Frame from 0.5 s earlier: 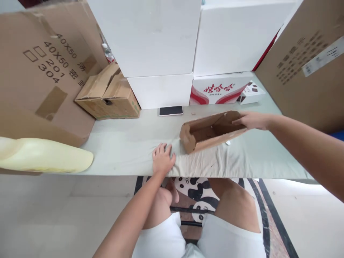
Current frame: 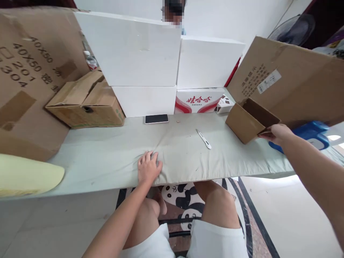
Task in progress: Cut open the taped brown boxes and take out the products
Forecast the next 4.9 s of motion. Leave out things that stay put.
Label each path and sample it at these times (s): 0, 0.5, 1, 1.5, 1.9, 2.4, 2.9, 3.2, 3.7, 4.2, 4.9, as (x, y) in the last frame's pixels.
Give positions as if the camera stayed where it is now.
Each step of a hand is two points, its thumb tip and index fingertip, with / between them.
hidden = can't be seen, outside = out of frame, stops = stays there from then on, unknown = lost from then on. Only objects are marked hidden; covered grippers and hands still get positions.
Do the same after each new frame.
open brown cardboard box: (213, 118) (227, 100) (227, 100) (227, 100) (227, 100) (227, 100) (227, 100) (227, 100) (227, 100) hidden hidden
taped brown box with green print: (106, 106) (106, 106) (106, 106) (106, 106) (110, 113) (131, 149) (190, 144) (190, 142) (184, 148) (180, 150) (181, 150)
white utility knife: (204, 140) (204, 140) (204, 140) (204, 140) (204, 140) (204, 140) (239, 152) (143, 151) (135, 143) (92, 134) (128, 138)
left hand: (159, 160)/(158, 154) (156, 160)/(157, 153) (159, 164)/(159, 157) (114, 112)/(96, 105) (111, 120)/(90, 111) (118, 179)/(112, 155) (179, 162)/(170, 137) (181, 165)/(169, 140) (173, 174)/(161, 140) (170, 177)/(161, 142) (170, 176)/(162, 149)

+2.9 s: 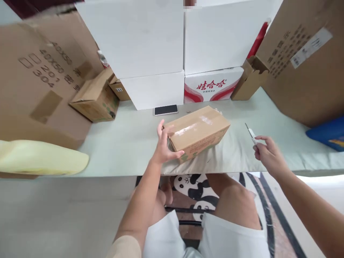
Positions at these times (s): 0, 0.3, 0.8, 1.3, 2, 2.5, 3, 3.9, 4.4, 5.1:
taped brown box with green print: (197, 133) (194, 130) (185, 136) (181, 137) (183, 138) (183, 137) (183, 138) stops
white utility knife: (253, 136) (240, 132) (173, 130) (188, 128) (179, 130) (187, 128) (185, 132) (204, 127) (225, 124) (239, 137)
left hand: (185, 151)/(175, 126) (187, 154)/(173, 128) (178, 162)/(164, 128) (174, 165)/(164, 129) (175, 164)/(165, 137) (175, 164)/(166, 137) (175, 165)/(167, 138) (175, 165)/(166, 140) (174, 164)/(165, 140) (169, 161)/(167, 137)
right hand: (253, 142)/(252, 141) (239, 147)/(241, 131) (185, 126)/(183, 135) (195, 124)/(194, 131) (189, 129)/(187, 134) (194, 126)/(193, 131) (193, 130)/(192, 134) (208, 123)/(209, 128) (226, 120)/(229, 125) (237, 138)/(242, 134)

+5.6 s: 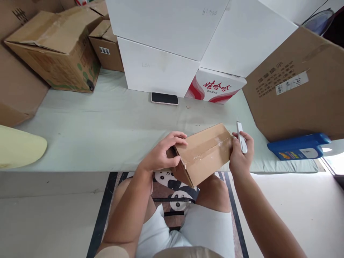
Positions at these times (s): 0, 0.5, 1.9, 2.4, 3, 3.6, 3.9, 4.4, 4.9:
white utility knife: (242, 138) (241, 138) (261, 134) (255, 128) (255, 131) (255, 128) (254, 127) (263, 132) (261, 134)
left hand: (178, 158)/(187, 147) (191, 163)/(190, 146) (198, 169)/(202, 152) (197, 168)/(202, 151) (199, 169)/(202, 153) stops
right hand: (235, 139)/(237, 134) (235, 139)/(237, 134) (237, 134)/(241, 140) (229, 133)/(233, 143) (232, 131)/(233, 135) (226, 136)/(231, 139) (228, 133)/(231, 135) (238, 137)/(242, 136) (231, 139)/(235, 139)

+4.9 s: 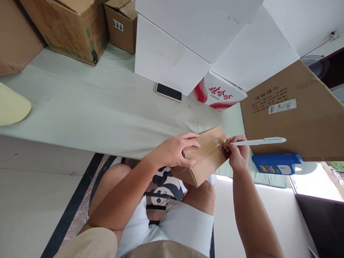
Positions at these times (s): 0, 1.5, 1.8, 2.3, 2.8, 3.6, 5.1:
taped brown box with green print: (202, 156) (203, 156) (203, 156) (202, 155) (204, 156) (206, 157) (202, 148)
white utility knife: (255, 142) (256, 144) (256, 141) (254, 137) (254, 136) (266, 153) (234, 147)
left hand: (196, 163)/(201, 150) (196, 163)/(200, 150) (196, 163)/(201, 149) (195, 162)/(200, 149) (195, 162)/(200, 149) (193, 164)/(201, 145) (183, 123)/(170, 134)
right hand: (228, 143)/(231, 144) (234, 137)/(232, 145) (230, 135)/(233, 145) (226, 135)/(231, 145) (229, 135)/(230, 144) (248, 139)/(245, 146) (235, 159)/(230, 158)

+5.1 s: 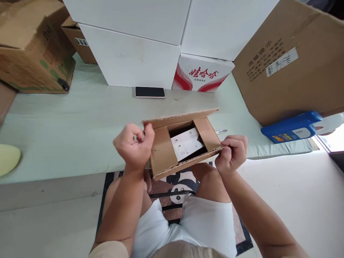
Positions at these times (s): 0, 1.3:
taped brown box with green print: (183, 145) (195, 141)
left hand: (152, 125)/(143, 141) (168, 153)/(169, 151)
right hand: (224, 145)/(219, 145) (217, 148)/(229, 148)

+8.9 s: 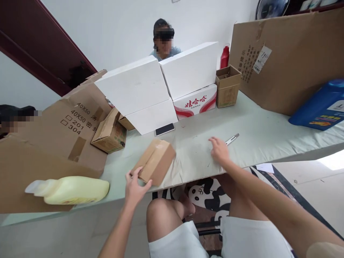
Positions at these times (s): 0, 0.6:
white utility knife: (232, 139) (238, 131)
small taped brown box with barcode label: (155, 162) (198, 152)
left hand: (149, 179)/(142, 167) (197, 173)/(183, 159)
right hand: (214, 149)/(207, 141) (234, 130)/(232, 131)

